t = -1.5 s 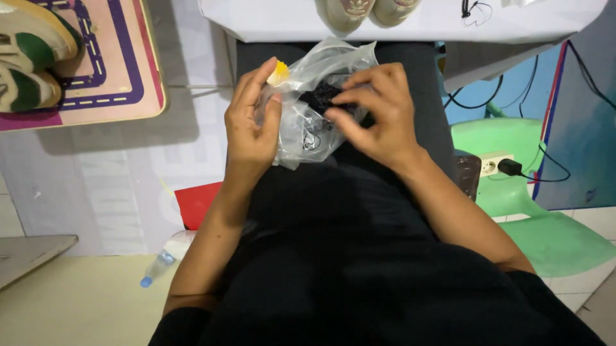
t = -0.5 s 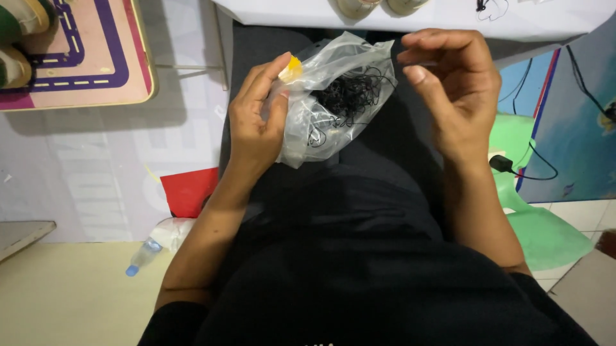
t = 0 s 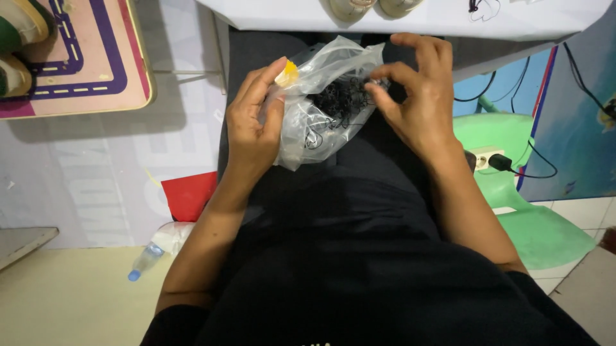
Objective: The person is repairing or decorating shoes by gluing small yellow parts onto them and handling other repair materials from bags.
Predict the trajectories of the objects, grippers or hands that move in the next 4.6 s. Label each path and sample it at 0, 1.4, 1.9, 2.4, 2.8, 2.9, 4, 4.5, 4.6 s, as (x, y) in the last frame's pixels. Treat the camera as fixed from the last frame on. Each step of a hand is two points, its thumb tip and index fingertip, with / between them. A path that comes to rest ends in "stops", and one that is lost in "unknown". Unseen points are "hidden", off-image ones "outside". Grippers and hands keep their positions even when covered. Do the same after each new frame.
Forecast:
clear plastic bag of black strings: (325, 102) outside (292, 21) (288, 40) (290, 48) (289, 47) (305, 67) outside outside
small round yellow tag: (288, 72) outside outside outside outside outside (267, 2) outside outside
thin black string loop: hidden hidden (357, 21) (352, 35) (349, 43) (345, 46) hidden hidden hidden
left hand: (277, 97)/(284, 60) outside outside (206, 4)/outside (212, 8)/outside (215, 10)/outside (242, 22)/outside outside outside
right hand: (366, 81)/(374, 75) (376, 67)/outside (373, 31)/(364, 40) (413, 40)/(414, 25) (374, 54)/(377, 56) (364, 54)/(366, 50) (337, 87)/(338, 79) (441, 50)/(434, 12) (422, 78)/(405, 55)

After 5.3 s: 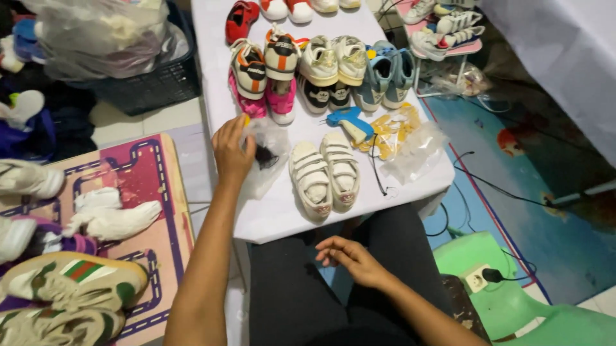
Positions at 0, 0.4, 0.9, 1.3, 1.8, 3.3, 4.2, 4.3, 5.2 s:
small round yellow tag: (245, 119) (327, 200) (326, 218) (332, 223) hidden (341, 154) (342, 154) (341, 155) (345, 159)
left hand: (250, 139)/(246, 117) (316, 205)/(325, 193) (320, 225)/(326, 219) (333, 230)/(335, 226) (338, 150)/(340, 148) (340, 153)/(340, 150) (340, 153)/(340, 151) (340, 153)/(339, 151) (346, 156)/(346, 153)
right hand: (329, 249)/(318, 249) (323, 224)/(315, 226) (328, 228)/(323, 230) (336, 221)/(332, 221) (345, 157)/(347, 150) (380, 153)/(385, 149) (399, 153)/(404, 153) (400, 153)/(404, 154) (346, 169)/(353, 142)

